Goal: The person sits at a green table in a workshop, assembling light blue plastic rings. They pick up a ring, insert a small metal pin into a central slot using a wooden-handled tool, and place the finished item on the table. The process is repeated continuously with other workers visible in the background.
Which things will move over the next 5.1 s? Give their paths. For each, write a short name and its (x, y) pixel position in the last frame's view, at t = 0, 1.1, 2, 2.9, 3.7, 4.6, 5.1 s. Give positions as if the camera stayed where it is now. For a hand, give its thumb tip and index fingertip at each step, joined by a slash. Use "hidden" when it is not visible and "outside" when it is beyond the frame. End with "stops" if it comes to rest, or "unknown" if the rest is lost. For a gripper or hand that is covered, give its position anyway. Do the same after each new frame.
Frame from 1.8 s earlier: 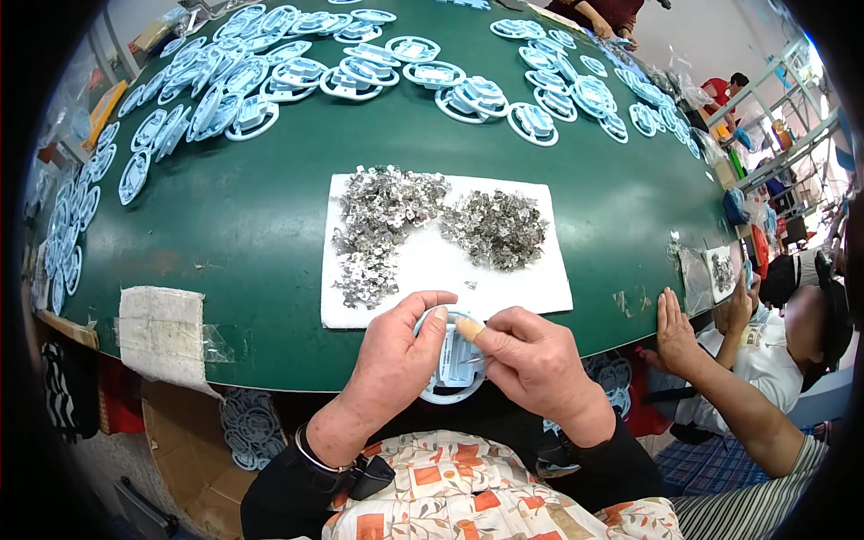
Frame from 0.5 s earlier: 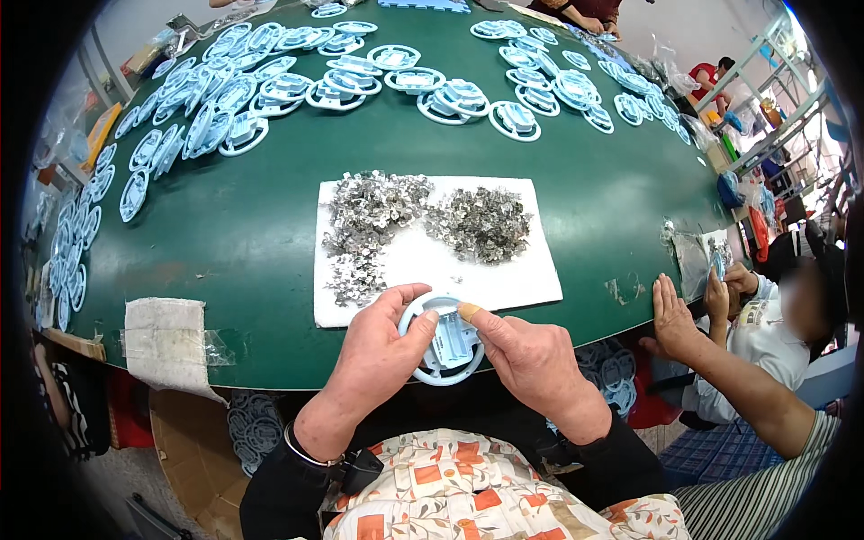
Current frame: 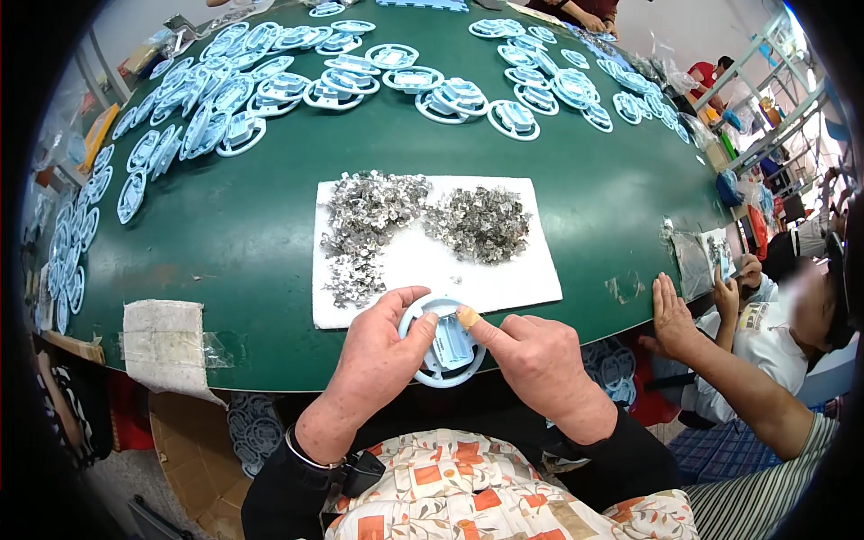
light blue plastic ring: (443, 340) (456, 347) (424, 349) (419, 372) (448, 375) (444, 332) (451, 334)
thin metal pick tool: hidden (483, 298) (443, 378) (490, 287) (492, 303) (474, 325) (501, 298)
left hand: (432, 316)/(425, 295) (436, 325)/(440, 300) (423, 316)/(454, 299) (410, 347)/(417, 341) (452, 321)/(449, 318) (438, 303)/(433, 291) (441, 308)/(439, 291)
right hand: (502, 344)/(468, 314) (484, 321)/(476, 303) (456, 377)/(441, 340) (484, 300)/(482, 283) (475, 325)/(476, 313) (477, 328)/(482, 320) (484, 313)/(488, 306)

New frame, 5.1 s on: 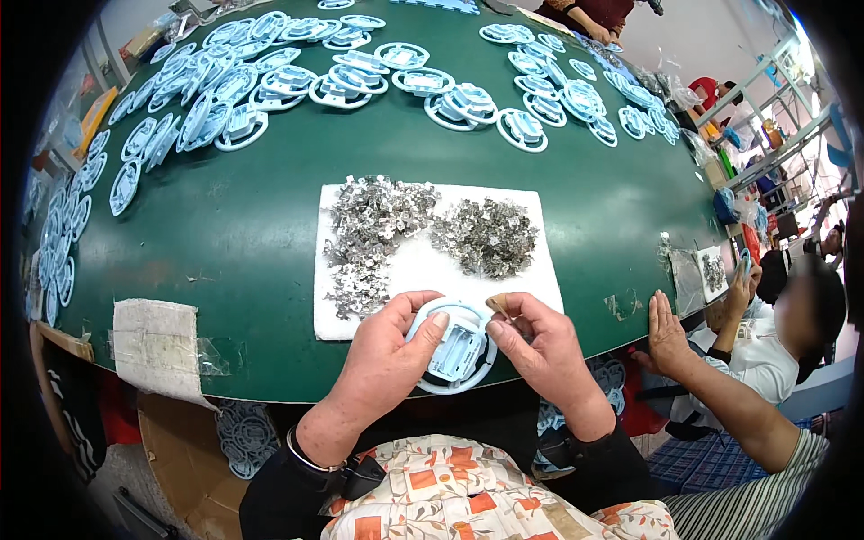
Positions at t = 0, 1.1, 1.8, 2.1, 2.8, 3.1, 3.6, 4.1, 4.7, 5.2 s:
light blue plastic ring: (452, 347) (402, 361) (409, 373) (397, 361) (427, 411) (424, 416) (435, 401) (450, 362) (441, 362) (440, 362)
thin metal pick tool: (504, 313) (494, 329) (485, 305) (507, 307) (403, 292) (401, 289) (470, 298) (516, 300) (459, 340) (457, 365)
left hand: (443, 321)/(440, 303) (385, 313)/(444, 327) (412, 331)/(459, 351) (396, 320)/(461, 344) (416, 399)/(431, 360) (413, 392)/(433, 363) (431, 337)/(446, 352) (432, 324)/(447, 317) (427, 320)/(434, 311) (427, 318)/(432, 309)
right hand: (487, 328)/(490, 320) (465, 346)/(465, 316) (453, 337)/(447, 325) (482, 324)/(473, 316) (410, 306)/(408, 290) (407, 305)/(410, 295) (447, 338)/(446, 328) (490, 329)/(492, 330) (459, 347)/(465, 340) (472, 364)/(457, 337)

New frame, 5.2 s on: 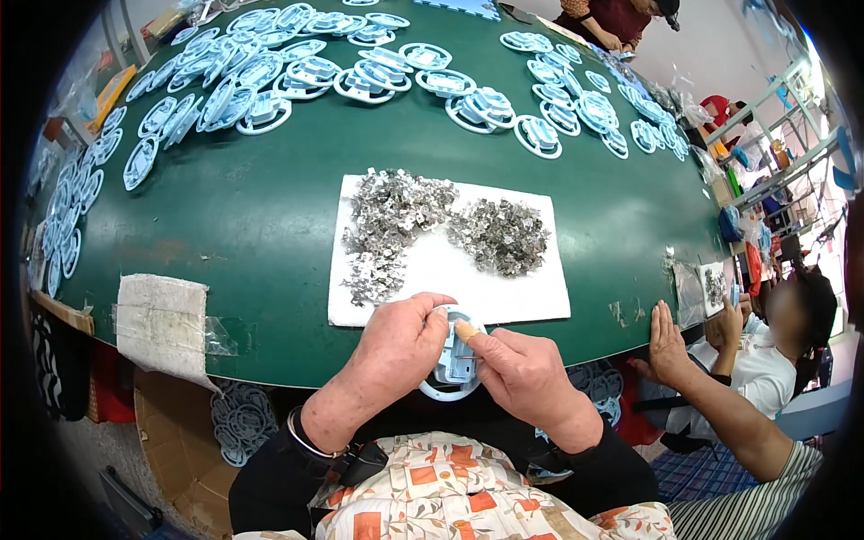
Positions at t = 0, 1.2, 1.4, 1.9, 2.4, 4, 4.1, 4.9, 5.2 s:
light blue plastic ring: (451, 355) (451, 354) (454, 353) (497, 352) (512, 365) (459, 381) (457, 380) (358, 387) (217, 443)
thin metal pick tool: (467, 358) (504, 328) (510, 322) (519, 299) (519, 321) (512, 325) (511, 326) (535, 292) (544, 281)
left hand: (441, 311)/(444, 304) (439, 309)/(444, 303) (435, 316)/(449, 309) (386, 321)/(392, 306) (391, 340)/(387, 369) (451, 356)/(480, 348) (450, 357)/(480, 347) (327, 366)/(425, 352) (198, 444)/(239, 406)
right hand: (481, 358)/(470, 330) (497, 354)/(496, 347) (504, 335)/(502, 328) (524, 319)/(504, 329) (528, 341)/(511, 349) (487, 358)/(489, 343) (487, 359)/(488, 344) (532, 310)/(516, 309) (544, 299)/(529, 300)

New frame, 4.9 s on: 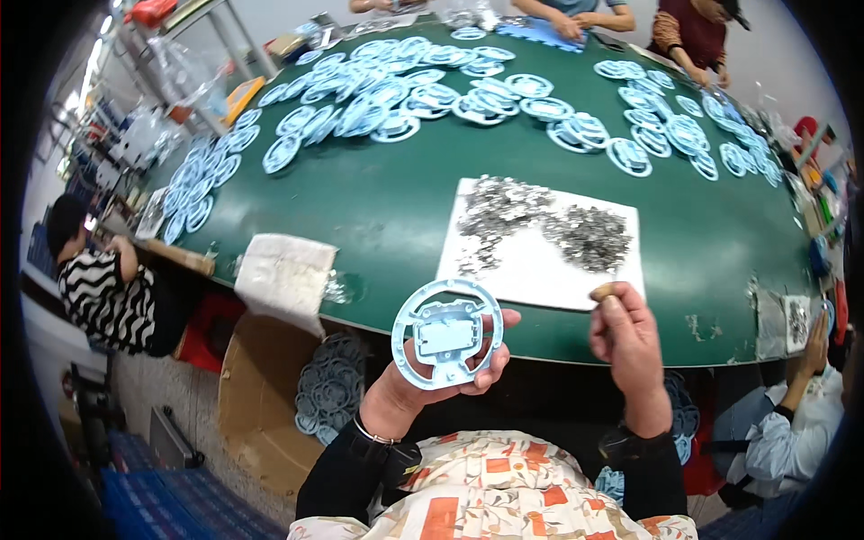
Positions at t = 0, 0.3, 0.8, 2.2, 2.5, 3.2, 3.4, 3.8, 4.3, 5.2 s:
light blue plastic ring: (447, 333) (304, 376) hidden hidden hidden hidden hidden hidden hidden hidden
thin metal pick tool: (612, 284) (621, 276) (584, 294) hidden hidden (735, 216) (730, 218) (720, 218) (663, 368) (520, 405)
left hand: (427, 308)/(509, 318) (286, 371)/(336, 352) (309, 310)/(323, 303) (651, 402)/(663, 375) (641, 399)/(662, 372) (627, 417)/(638, 395) (625, 414)/(639, 397) (629, 408)/(638, 393) (624, 251)/(627, 248) (640, 258)/(634, 256)
right hand: (607, 299)/(594, 297) (621, 294)/(608, 294) (587, 300)/(573, 302) (608, 188)/(613, 186) (611, 191)/(615, 189) (734, 222)/(730, 211) (730, 222)/(728, 212) (722, 221)/(720, 209) (642, 371)/(618, 385) (494, 394)/(517, 382)

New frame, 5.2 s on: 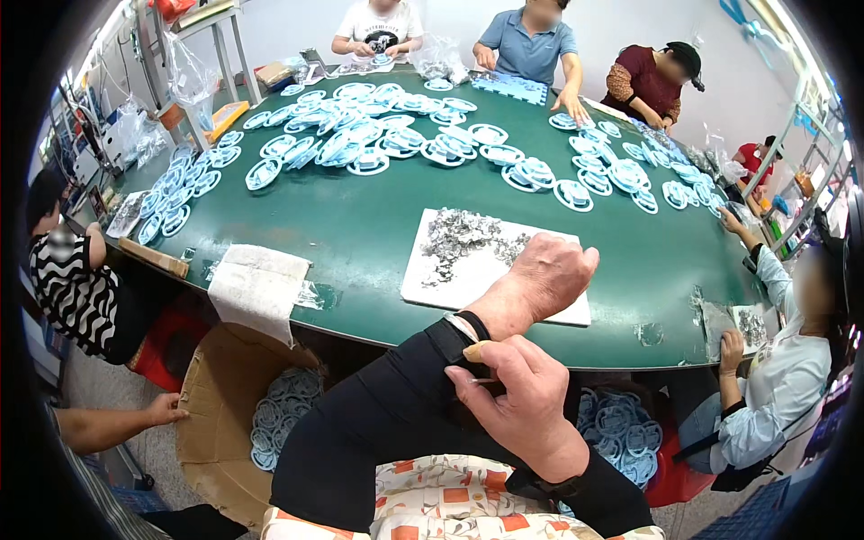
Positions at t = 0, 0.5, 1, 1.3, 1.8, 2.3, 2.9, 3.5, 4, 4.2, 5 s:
light blue plastic ring: (536, 171) (536, 171) (536, 171) (536, 171) (536, 171) (536, 171) (536, 171) (542, 190) (529, 329) (523, 330) (521, 333)
thin metal pick tool: (479, 381) (509, 372) (531, 365) (533, 374) hidden hidden hidden (621, 324) (591, 326) (592, 332) (589, 334)
left hand: (578, 269)/(572, 268) (580, 248)/(571, 247) (550, 172)/(565, 181) (541, 166)/(558, 173) (594, 251)/(589, 255) (498, 212)/(508, 209) (528, 194)/(549, 165) (548, 164)/(551, 177) (527, 367)/(559, 305) (515, 343)/(523, 274) (491, 322)/(503, 320)
right hand: (455, 374)/(475, 357) (521, 353)/(535, 342) (479, 381)/(480, 356) (476, 388)/(479, 359) (524, 376)/(518, 369) (641, 310)/(611, 324) (621, 328)/(595, 342) (625, 312)/(601, 325) (571, 320)/(547, 331) (556, 336)/(543, 336) (554, 340)/(542, 338)

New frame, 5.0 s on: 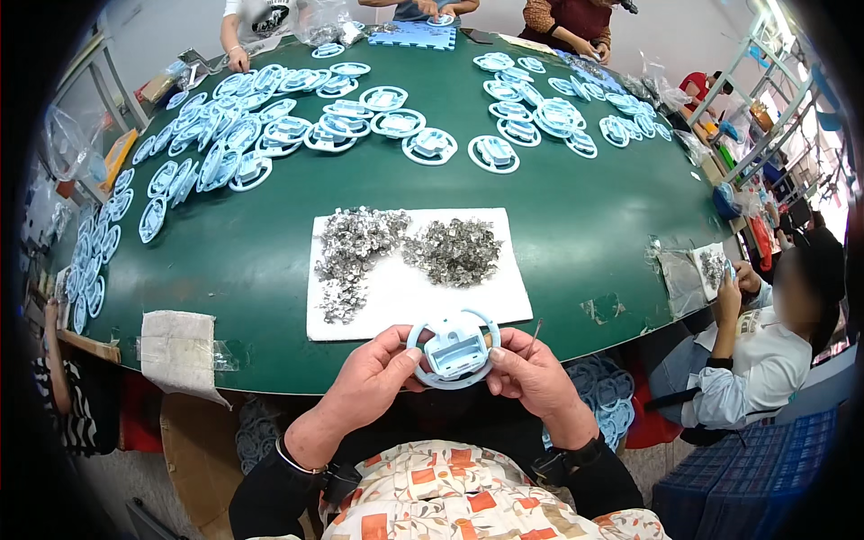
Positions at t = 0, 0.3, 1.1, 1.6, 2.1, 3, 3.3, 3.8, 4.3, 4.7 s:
light blue plastic ring: (454, 348) (448, 352) (397, 350) (400, 368) (398, 363) (407, 369) (409, 367) stops
thin metal pick tool: (535, 335) (535, 325) (455, 255) (410, 221) (418, 236) (456, 286) (457, 295) (466, 337) (458, 339) (440, 341)
small metal clip: hidden hidden hidden hidden (395, 258) (406, 313) (413, 318) (429, 335) (429, 337) hidden
left hand: (415, 350)/(431, 337) (421, 343)/(433, 322) (371, 316)/(389, 307) (388, 339)/(402, 329) (387, 331)/(401, 323) (395, 328)/(406, 319) (404, 326)/(408, 320) (397, 323)/(412, 317) (403, 323)/(417, 320) (420, 339)/(419, 323)
right hand: (494, 350)/(481, 347) (494, 345)/(482, 342) (445, 265)/(442, 251) (416, 238)/(414, 227) (404, 260)/(405, 251) (412, 316)/(417, 316) (420, 321)/(423, 322) (441, 343)/(439, 332) (443, 348)/(441, 335) (442, 351)/(439, 337)

